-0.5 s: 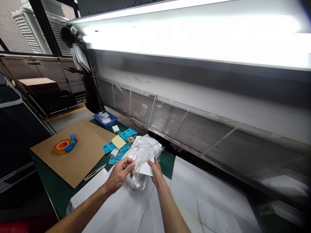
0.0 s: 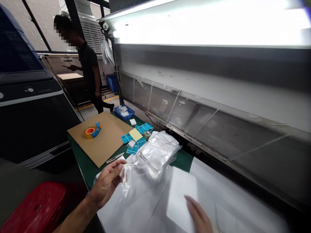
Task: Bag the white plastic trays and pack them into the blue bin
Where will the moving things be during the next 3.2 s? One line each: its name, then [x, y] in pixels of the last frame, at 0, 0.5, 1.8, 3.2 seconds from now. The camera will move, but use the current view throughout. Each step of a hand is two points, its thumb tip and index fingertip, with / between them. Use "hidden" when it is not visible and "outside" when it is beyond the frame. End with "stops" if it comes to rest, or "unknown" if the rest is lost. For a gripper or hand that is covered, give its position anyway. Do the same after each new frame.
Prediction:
stack of white plastic trays: [181, 197] [182, 232] outside outside
clear plastic bag: [130, 177] outside [187, 231] outside
left hand: [123, 165]/[126, 163] [166, 220]/[165, 232] [164, 223]/[166, 207] [154, 229]/[158, 223]
right hand: [189, 198]/[185, 193] outside outside outside

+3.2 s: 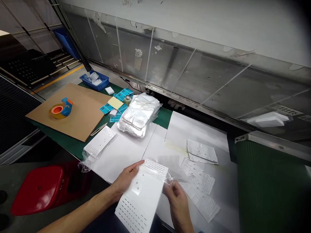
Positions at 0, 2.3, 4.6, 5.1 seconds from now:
stack of white plastic trays: [142, 196] [112, 166] [116, 155] [116, 155]
clear plastic bag: [163, 171] [112, 164] [115, 155] [115, 155]
stack of white plastic trays: hidden hidden [217, 197] [157, 176]
left hand: [140, 166]/[145, 162] [101, 171]/[105, 175] unknown

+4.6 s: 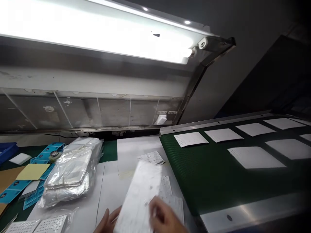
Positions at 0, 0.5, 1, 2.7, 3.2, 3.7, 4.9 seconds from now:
stack of white plastic trays: [140, 199] outside outside hidden hidden hidden [82, 172]
clear plastic bag: hidden hidden hidden hidden [70, 164] [66, 166] outside

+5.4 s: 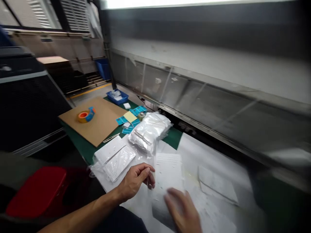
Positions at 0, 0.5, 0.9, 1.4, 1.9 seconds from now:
stack of white plastic trays: [164, 158] [168, 191] [161, 189] [175, 193] [155, 218]
clear plastic bag: [152, 181] [158, 198] [156, 204] [154, 195] [147, 184]
left hand: [149, 166]/[154, 171] [162, 193]/[162, 195] [157, 193]/[153, 199] [152, 188]/[151, 184] [146, 171]/[151, 172]

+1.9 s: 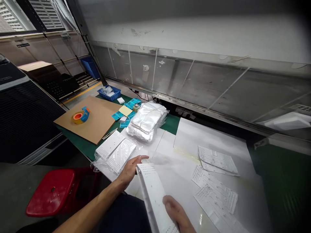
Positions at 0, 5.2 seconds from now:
stack of white plastic trays: [155, 197] [123, 147]
clear plastic bag: [145, 170] [122, 149]
left hand: [142, 158]/[148, 158] [168, 155]/[179, 171]
right hand: [168, 204]/[164, 204] [206, 187]/[191, 181]

